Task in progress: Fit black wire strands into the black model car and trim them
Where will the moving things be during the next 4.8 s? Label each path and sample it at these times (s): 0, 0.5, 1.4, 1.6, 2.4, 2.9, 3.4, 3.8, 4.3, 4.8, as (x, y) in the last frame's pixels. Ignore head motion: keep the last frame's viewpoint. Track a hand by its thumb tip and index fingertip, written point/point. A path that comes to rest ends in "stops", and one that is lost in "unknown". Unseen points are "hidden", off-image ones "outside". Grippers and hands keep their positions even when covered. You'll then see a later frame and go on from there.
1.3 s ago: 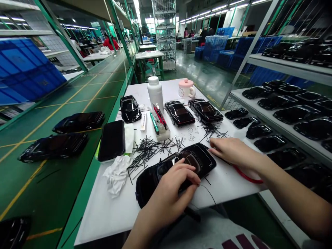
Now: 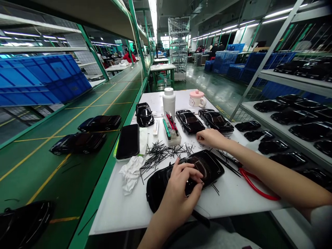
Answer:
thin black wire strand: hidden (199, 141) (218, 185) (219, 186) (220, 185) (221, 189) (220, 193) (216, 192) (210, 185) (207, 188)
left hand: (198, 184)/(202, 182) (198, 185)/(201, 182) (215, 186)/(215, 184) (216, 187)/(216, 186) (217, 187)/(217, 186) (218, 191)/(218, 188) (206, 189)/(211, 190) (199, 185)/(206, 185) (199, 183)/(205, 187) (199, 184)/(203, 185)
right hand: (197, 142)/(197, 139) (195, 141)/(197, 138) (222, 183)/(222, 189) (222, 182)/(222, 189) (221, 184)/(222, 184) (220, 189)/(225, 196) (223, 194)/(232, 202) (223, 195)/(232, 204) (215, 197)/(210, 186) (213, 190)/(207, 190)

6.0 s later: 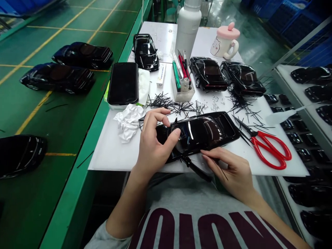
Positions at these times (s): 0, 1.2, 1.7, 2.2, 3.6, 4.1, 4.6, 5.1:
red-handled scissors: (260, 141) (260, 141) (260, 141) (260, 141) (282, 148) (249, 168) (248, 167) (246, 167)
black model car with open door: (196, 136) (185, 139) (189, 138) (193, 136) (199, 133) stops
thin black wire strand: (199, 153) (193, 154) (204, 158) (219, 154) (216, 142) (219, 143) (219, 141) (218, 141)
left hand: (175, 130)/(167, 130) (173, 133)/(166, 135) (195, 143)/(198, 146) (214, 153)/(220, 156) (211, 140)/(207, 147) (211, 141)/(207, 148) stops
right hand: (206, 158)/(200, 157) (199, 159)/(195, 157) (205, 162)/(204, 164) (220, 154)/(217, 160) (275, 160)/(283, 140) (249, 175)/(250, 161) (245, 175)/(249, 159) (243, 177)/(245, 160)

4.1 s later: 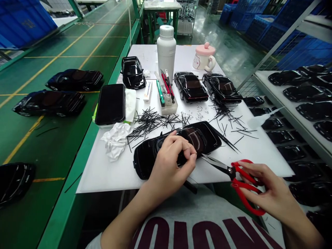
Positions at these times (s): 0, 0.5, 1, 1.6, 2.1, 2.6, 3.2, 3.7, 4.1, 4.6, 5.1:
red-handled scissors: (236, 176) (234, 175) (233, 175) (234, 177) (249, 139) stops
white glue bottle with thin nozzle: (258, 121) (258, 121) (258, 121) (258, 121) (258, 121) (262, 117) (213, 174) (208, 175) (205, 176) (201, 177) (199, 178)
left hand: (193, 154)/(186, 162) (193, 154)/(185, 163) (193, 154)/(185, 162) (193, 154)/(184, 162) (191, 153)/(183, 163) (181, 149)/(171, 156) (180, 153)/(173, 161) stops
right hand: (237, 183)/(237, 167) (234, 183)/(236, 167) (233, 185)/(232, 168) (234, 183)/(234, 169) (251, 146)/(250, 137) (261, 117)/(264, 112) (205, 166)/(199, 167) (204, 166)/(199, 168) stops

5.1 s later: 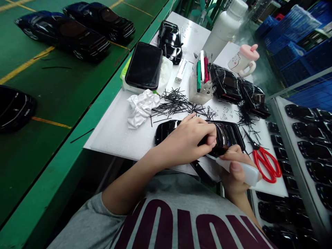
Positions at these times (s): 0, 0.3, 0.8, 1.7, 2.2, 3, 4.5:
black tweezers: (247, 146) (247, 146) (247, 146) (247, 146) (247, 146) (291, 163) (254, 182)
white glue bottle with thin nozzle: (241, 170) (240, 170) (242, 171) (284, 136) (273, 138) stops
thin black wire strand: hidden hidden hidden hidden hidden (234, 148) (208, 159)
left hand: (211, 142)/(207, 147) (212, 143)/(207, 147) (211, 143)/(207, 147) (211, 139)/(205, 142) (214, 138)/(206, 142) (226, 146)/(224, 151) (201, 125)/(197, 127)
right hand: (230, 162)/(220, 163) (229, 162)/(220, 163) (232, 162)/(222, 163) (276, 134)/(279, 128) (264, 144)/(266, 145) (256, 156)/(266, 159) (222, 171)/(227, 174)

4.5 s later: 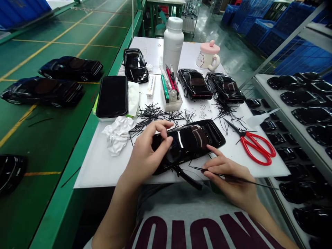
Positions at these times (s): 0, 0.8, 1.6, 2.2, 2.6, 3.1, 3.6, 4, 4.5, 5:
black tweezers: (233, 178) (221, 179) (216, 172) (216, 172) (216, 170) (216, 167) (217, 166) (214, 168) (218, 155) (222, 145)
left hand: (171, 138)/(165, 142) (160, 139)/(161, 128) (159, 138)/(161, 129) (160, 139)/(162, 130) (160, 139)/(163, 131) (160, 138)/(163, 131) (160, 139)/(164, 132) (161, 139)/(164, 132) (158, 137)/(162, 132) (154, 139)/(158, 135)
right hand: (206, 174)/(207, 177) (200, 168)/(202, 173) (198, 167)/(203, 168) (200, 165)/(203, 167) (199, 163)/(202, 167) (197, 160)/(199, 166) (202, 160)/(205, 165) (199, 163)/(200, 167) unknown

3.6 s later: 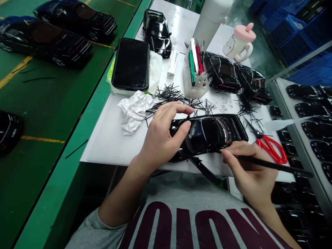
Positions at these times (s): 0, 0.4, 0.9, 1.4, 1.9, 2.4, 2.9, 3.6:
black tweezers: (262, 163) (257, 164) (261, 151) (264, 140) stops
thin metal pick: hidden hidden hidden (206, 69) (269, 63) (251, 149) (233, 152) (307, 140)
left hand: (186, 122)/(193, 115) (187, 123)/(192, 116) (184, 121)/(189, 115) (179, 122)/(185, 118) (182, 122)/(188, 120) (186, 122)/(190, 119) (185, 122)/(190, 120) (192, 142)/(196, 121)
right hand: (224, 153)/(231, 159) (219, 156)/(224, 160) unknown

